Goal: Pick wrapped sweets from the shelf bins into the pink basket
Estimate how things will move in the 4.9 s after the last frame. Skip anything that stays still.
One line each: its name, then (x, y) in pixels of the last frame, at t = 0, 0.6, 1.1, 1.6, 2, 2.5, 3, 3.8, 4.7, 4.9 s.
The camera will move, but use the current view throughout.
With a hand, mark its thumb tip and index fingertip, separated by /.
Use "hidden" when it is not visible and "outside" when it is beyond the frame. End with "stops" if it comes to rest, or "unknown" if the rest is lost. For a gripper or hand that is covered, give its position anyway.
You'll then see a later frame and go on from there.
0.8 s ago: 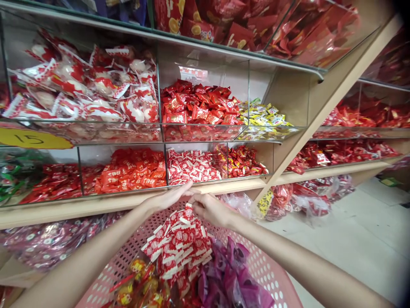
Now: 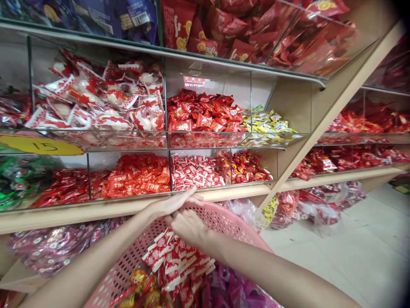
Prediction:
pink perforated plastic basket: (186, 267) (190, 263) (195, 262) (194, 267) (190, 275) (185, 275) (184, 274) (187, 265) (191, 261) (192, 260)
red and white wrapped sweet: hidden hidden hidden (210, 171) (199, 216) (165, 236) (159, 237) hidden hidden hidden
left hand: (196, 187)/(206, 207) (197, 186)/(206, 205) (196, 187)/(205, 207) (196, 187)/(206, 206) (196, 182)/(208, 210) (190, 180)/(205, 207) stops
right hand: (175, 220)/(170, 219) (190, 214)/(183, 214) (206, 180)/(202, 181) (212, 171)/(210, 173) (202, 207)/(202, 207) (173, 228)/(164, 232) (164, 229)/(159, 232) (150, 244)/(153, 242) (184, 181)/(188, 188) (187, 170)/(186, 168)

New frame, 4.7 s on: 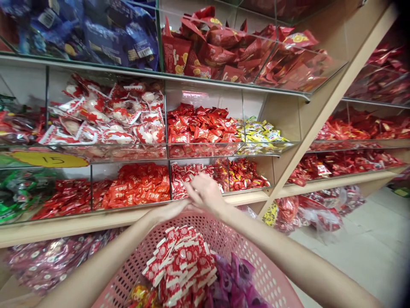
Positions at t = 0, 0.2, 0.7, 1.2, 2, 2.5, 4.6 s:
pink perforated plastic basket: (192, 270) (193, 269) (189, 268) (195, 270) (190, 299) (186, 295) (197, 265)
red and white wrapped sweet: hidden hidden hidden (193, 173) (191, 224) (177, 232) hidden
right hand: (184, 189)/(188, 196) (186, 179)/(185, 176) (183, 180)/(182, 179) (194, 173)/(194, 175) (195, 216)/(197, 214) (181, 227)/(182, 228) unknown

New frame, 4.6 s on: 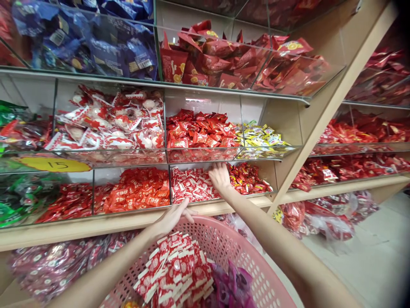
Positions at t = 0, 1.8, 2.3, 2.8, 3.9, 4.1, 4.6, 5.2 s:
pink perforated plastic basket: (195, 274) (189, 285) (189, 285) hidden (184, 298) (183, 299) (180, 301) (184, 291)
red and white wrapped sweet: hidden (190, 224) (192, 223) (194, 222) (190, 223) (190, 238) (165, 263) hidden
left hand: (189, 198)/(194, 225) (191, 212)/(194, 222) (194, 214)/(196, 221) unknown

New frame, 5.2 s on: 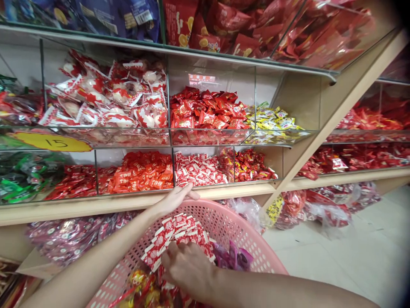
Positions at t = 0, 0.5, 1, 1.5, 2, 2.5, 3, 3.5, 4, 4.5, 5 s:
pink perforated plastic basket: (187, 265) (188, 263) (194, 259) (193, 259) (193, 258) (193, 258) (192, 260) (193, 259) (193, 260) (195, 268) (195, 270)
red and white wrapped sweet: hidden hidden hidden hidden hidden hidden hidden hidden (210, 164) (208, 214) hidden
right hand: (167, 269)/(169, 264) (165, 252)/(174, 244) (211, 164)/(207, 161) (212, 166)/(208, 160) (208, 166)/(204, 164) (206, 165)/(204, 162) (205, 165)/(209, 168) (203, 166)/(204, 163) (209, 162)/(207, 162) (214, 206)/(215, 209) unknown

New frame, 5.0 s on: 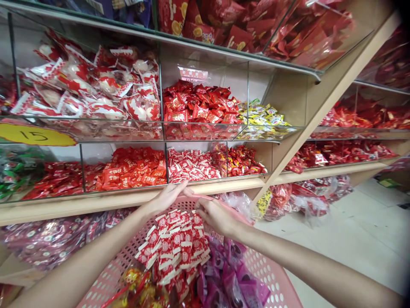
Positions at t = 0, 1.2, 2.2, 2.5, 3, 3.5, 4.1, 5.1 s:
pink perforated plastic basket: (189, 262) (188, 260) (189, 252) (188, 252) (190, 254) (190, 260) (189, 261) (192, 249)
red and white wrapped sweet: hidden hidden hidden hidden (188, 162) (199, 187) (194, 215) hidden

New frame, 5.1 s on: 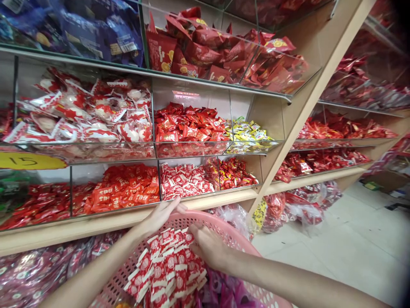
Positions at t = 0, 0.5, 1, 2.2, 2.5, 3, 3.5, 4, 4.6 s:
pink perforated plastic basket: (187, 274) (186, 272) (186, 275) (190, 269) (191, 271) (190, 270) (191, 276) (186, 280) (185, 287)
red and white wrapped sweet: hidden hidden hidden hidden hidden hidden (202, 182) (199, 214) (189, 239)
left hand: (182, 198)/(188, 216) (182, 198)/(188, 215) (182, 198)/(188, 215) (181, 204)/(186, 215) stops

